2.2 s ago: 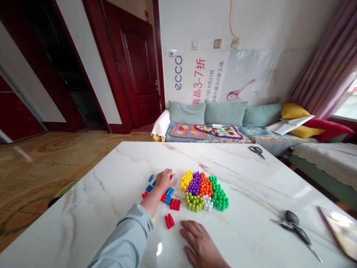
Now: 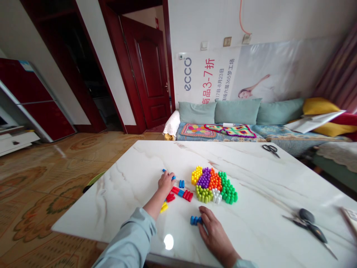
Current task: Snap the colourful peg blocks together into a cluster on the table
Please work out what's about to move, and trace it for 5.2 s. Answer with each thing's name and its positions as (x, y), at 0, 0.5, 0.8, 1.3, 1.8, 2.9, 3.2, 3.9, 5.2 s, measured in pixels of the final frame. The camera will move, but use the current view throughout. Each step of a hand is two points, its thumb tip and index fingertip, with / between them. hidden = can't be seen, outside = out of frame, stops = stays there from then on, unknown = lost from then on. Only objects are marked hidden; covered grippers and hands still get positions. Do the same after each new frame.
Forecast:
blue peg block row: (196, 220) (196, 221) (196, 220) (197, 219) (196, 218) (202, 221) (204, 220) (208, 212) (228, 205)
bunch of blue peg blocks: (173, 178) (173, 177) (171, 175) (181, 199) (187, 202) stops
left hand: (174, 180)/(174, 178) (174, 178)/(173, 178) (173, 175)/(172, 175) (185, 201)/(186, 204) (188, 201)/(188, 197) (187, 202)/(186, 199) stops
right hand: (201, 222)/(197, 218) (201, 223)/(197, 218) (201, 222)/(196, 217) (202, 222)/(197, 215) (203, 221)/(200, 208) (202, 223)/(201, 215) (204, 222)/(203, 206) (211, 214)/(207, 207) (235, 210)/(235, 205)

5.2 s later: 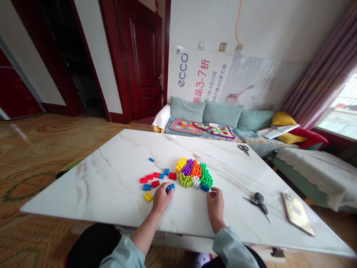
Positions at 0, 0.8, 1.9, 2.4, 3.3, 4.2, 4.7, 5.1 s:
bunch of blue peg blocks: (170, 188) (176, 192) (205, 190) stops
left hand: (171, 188)/(172, 185) (172, 194)/(176, 186) (172, 192)/(175, 192) (166, 186)/(171, 184) (170, 188)/(173, 190) (172, 188)/(174, 192) (171, 188)/(173, 190) (159, 188)/(162, 183)
right hand: (210, 192)/(210, 189) (179, 195)/(178, 191) (209, 192)/(209, 189) (171, 205)/(167, 192) (175, 205)/(171, 196) (209, 196)/(208, 193) (184, 202)/(183, 204) (184, 202)/(183, 204)

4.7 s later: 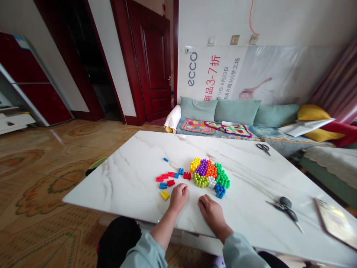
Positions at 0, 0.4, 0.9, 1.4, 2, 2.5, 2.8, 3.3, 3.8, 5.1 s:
blue peg block: (163, 185) (163, 184) (162, 182) (166, 182) (171, 181) (170, 178) (198, 200) (202, 198) (237, 199) (227, 189)
left hand: (186, 187)/(189, 189) (175, 187)/(178, 182) (164, 184)/(166, 180) (170, 188)/(171, 179) (169, 184)/(171, 179) (168, 178)/(172, 175) (191, 193)/(196, 196) (195, 197)/(199, 196) (194, 199)/(199, 198) (184, 189)/(188, 185)
right hand: (200, 202)/(199, 204) (200, 201)/(200, 204) (201, 201)/(200, 204) (201, 202)/(200, 203) (201, 201)/(200, 203) (201, 202)/(200, 202) (198, 202)/(199, 196) (203, 199)/(203, 199) (237, 200)/(235, 197) (205, 204)/(203, 205)

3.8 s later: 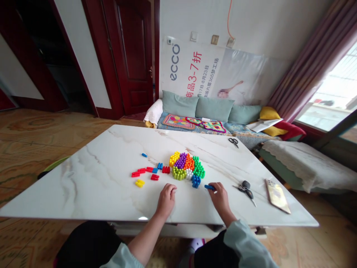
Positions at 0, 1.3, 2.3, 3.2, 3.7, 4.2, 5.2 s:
blue peg block: (210, 188) (202, 180) (202, 180) (202, 180) (202, 180) (202, 180) hidden
blue peg block: (155, 170) (155, 170) (177, 192) (179, 196) (180, 196) (180, 195) (205, 184)
blue peg block: (160, 166) (160, 166) (160, 166) (163, 164) (165, 170) (167, 178) (172, 185)
left hand: (172, 192)/(177, 190) (162, 184)/(166, 179) (169, 192)/(178, 187) (163, 165)/(166, 161) (145, 155)/(146, 154) (166, 176)/(168, 174) (172, 186)/(173, 185)
right hand: (210, 188)/(208, 186) (182, 195)/(180, 196) (179, 197)/(179, 185) (179, 197)/(179, 196) (179, 197)/(179, 197) (180, 195)/(179, 196) (205, 186)/(205, 183)

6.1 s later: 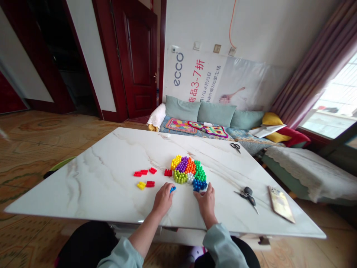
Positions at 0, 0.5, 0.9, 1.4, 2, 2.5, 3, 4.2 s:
blue peg block: (173, 189) (173, 190) (173, 190) (175, 191) (172, 190) (172, 191) (174, 194) (208, 190)
right hand: (197, 191)/(208, 182) (197, 186)/(204, 180) (190, 194)/(192, 187) (179, 192)/(179, 191) (204, 190)/(204, 189) (189, 195)/(187, 191) (174, 197)/(172, 191) (211, 190)/(208, 186)

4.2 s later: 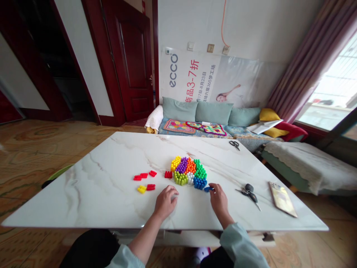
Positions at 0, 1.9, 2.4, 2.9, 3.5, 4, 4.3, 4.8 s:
bunch of red peg blocks: (144, 176) (144, 176) (144, 176) (144, 176) (152, 172) (155, 169) (172, 181) (177, 199)
right hand: (212, 189)/(209, 185) (192, 202)/(191, 205) (192, 202)/(191, 205) (191, 202)/(191, 205) (191, 202)/(191, 205) (192, 201)/(191, 204) (189, 204)/(188, 195) (188, 204)/(187, 202)

